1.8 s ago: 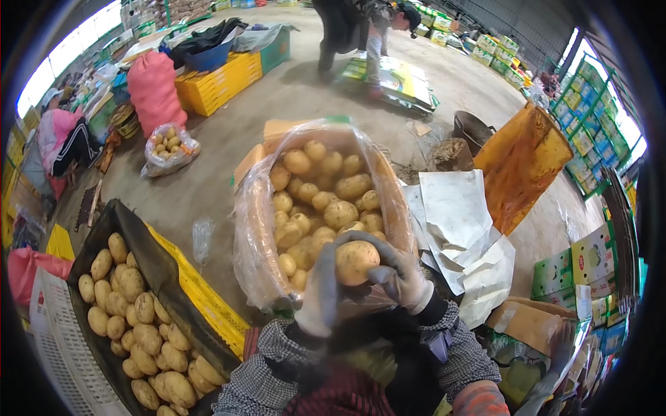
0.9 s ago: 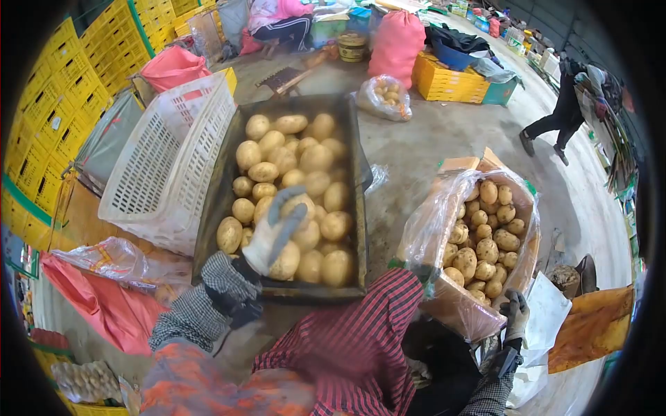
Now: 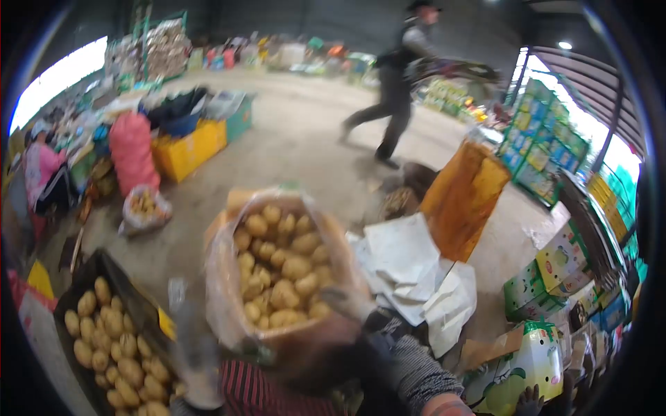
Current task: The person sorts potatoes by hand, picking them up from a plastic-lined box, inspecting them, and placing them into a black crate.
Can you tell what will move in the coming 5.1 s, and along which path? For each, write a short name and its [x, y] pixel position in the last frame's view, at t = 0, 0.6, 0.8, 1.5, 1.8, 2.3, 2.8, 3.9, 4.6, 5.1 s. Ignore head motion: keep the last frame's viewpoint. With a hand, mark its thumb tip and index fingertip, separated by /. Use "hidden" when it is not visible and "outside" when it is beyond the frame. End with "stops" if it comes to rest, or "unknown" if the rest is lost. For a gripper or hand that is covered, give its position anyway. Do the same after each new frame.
round potato with dark marks: [256, 225] [256, 225] [256, 225] [268, 248] [272, 253] [264, 278] [307, 311] [292, 303] outside hidden
left hand: [208, 336]/[193, 310] [229, 293]/[226, 281] [230, 296]/[223, 286] [235, 295]/[235, 284] [247, 300]/[244, 290] [239, 291]/[247, 280] [304, 322]/[295, 293] [307, 318]/[282, 282] outside/[180, 405] unknown
right hand: [327, 299]/[324, 291] [295, 261]/[297, 248] [263, 244]/[266, 225] [268, 254]/[269, 241] [260, 242]/[263, 224] [266, 278]/[265, 263] [316, 297]/[309, 291] [304, 302]/[302, 287] [340, 305]/[337, 305] [334, 301]/[333, 304]

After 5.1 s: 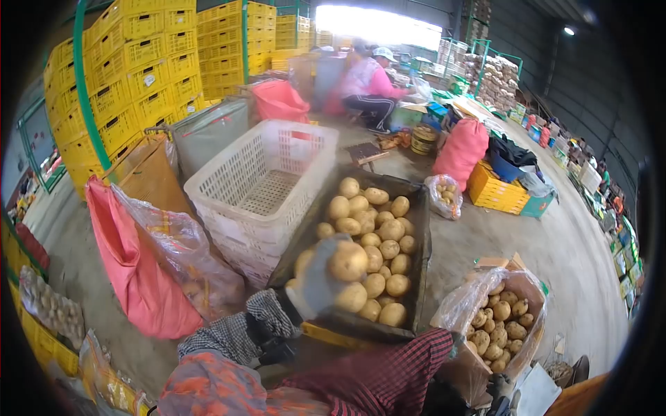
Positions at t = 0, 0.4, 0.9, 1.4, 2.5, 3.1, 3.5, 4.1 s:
round potato with dark marks: [347, 261] [330, 242] [248, 232] [174, 232] hidden hidden hidden hidden
smooth yellow potato: [504, 310] [504, 310] [504, 310] [504, 310] [504, 310] [527, 307] [540, 354] [519, 356]
left hand: [358, 266]/[350, 241] [312, 230]/[332, 219] [236, 225]/[242, 215] [173, 226]/[169, 225] [493, 320]/[497, 309] [531, 305]/[529, 306] [538, 337]/[539, 345] [522, 344]/[527, 352]
right hand: [498, 374]/[495, 375] [499, 374]/[497, 374] [499, 368]/[495, 368] [501, 371]/[496, 371] [507, 386]/[514, 370] [510, 374]/[514, 363] [542, 356]/[558, 353] [525, 356]/[530, 351]

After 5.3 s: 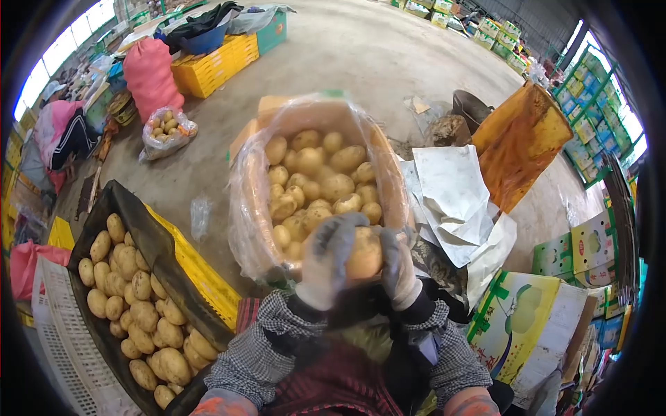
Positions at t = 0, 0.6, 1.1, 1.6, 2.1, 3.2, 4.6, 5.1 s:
smooth yellow potato: [360, 253] [339, 287] [100, 378] [93, 349] [110, 337] hidden hidden hidden
yellow potato with brown patch: hidden hidden hidden hidden hidden [273, 239] [363, 237] [368, 231]
left hand: [356, 235]/[358, 221] [343, 313]/[330, 267] [105, 366]/[95, 352] [102, 342]/[92, 329] [117, 329]/[104, 329] [226, 212]/[240, 187] [363, 264]/[352, 218] [373, 264]/[347, 213]
right hand: [379, 234]/[364, 229] [357, 263]/[343, 255] [356, 241]/[351, 238] [356, 236]/[352, 233] [362, 234]/[358, 229] [353, 213]/[357, 195] [371, 239]/[380, 212] [392, 212]/[376, 199]

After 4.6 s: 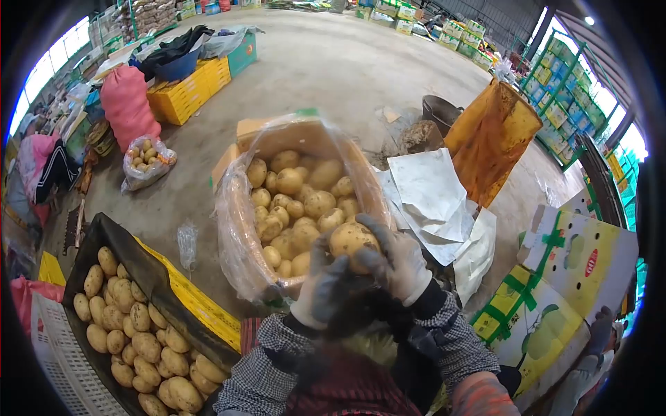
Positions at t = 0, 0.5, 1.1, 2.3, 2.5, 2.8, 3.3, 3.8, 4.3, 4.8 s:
yellow potato with brown patch: [354, 245] [358, 240] [318, 251] [98, 293] [94, 283] hidden hidden hidden hidden hidden
large round potato: [289, 181] [289, 181] [289, 181] [289, 181] [289, 181] [289, 181] [286, 182] [328, 194] [359, 234] [357, 249]
left hand: [356, 271]/[340, 231] [365, 270]/[335, 227] [298, 242]/[316, 224] [111, 288]/[96, 278] [109, 278]/[95, 264] [108, 256]/[100, 245] [107, 272]/[95, 251] [107, 269]/[94, 251] [195, 262]/[188, 223] [366, 256]/[349, 231]
right hand: [361, 248]/[365, 222] [377, 221]/[360, 211] [328, 271]/[338, 224] [332, 233]/[327, 224] [327, 243]/[320, 232] [354, 227]/[347, 221] [291, 192]/[279, 168] [346, 165]/[311, 183] [378, 239]/[369, 211] [379, 240]/[374, 223]

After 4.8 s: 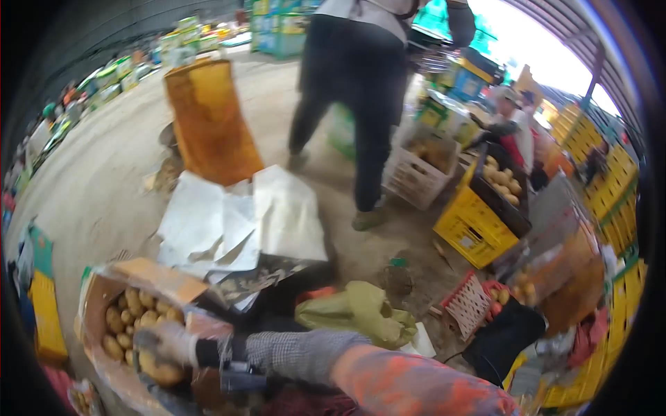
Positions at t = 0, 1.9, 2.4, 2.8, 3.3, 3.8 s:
right hand: [150, 351]/[141, 340] [163, 346]/[151, 331] [137, 325]/[131, 318] [136, 313]/[127, 302] [126, 350]/[117, 335] [124, 357]/[115, 333]

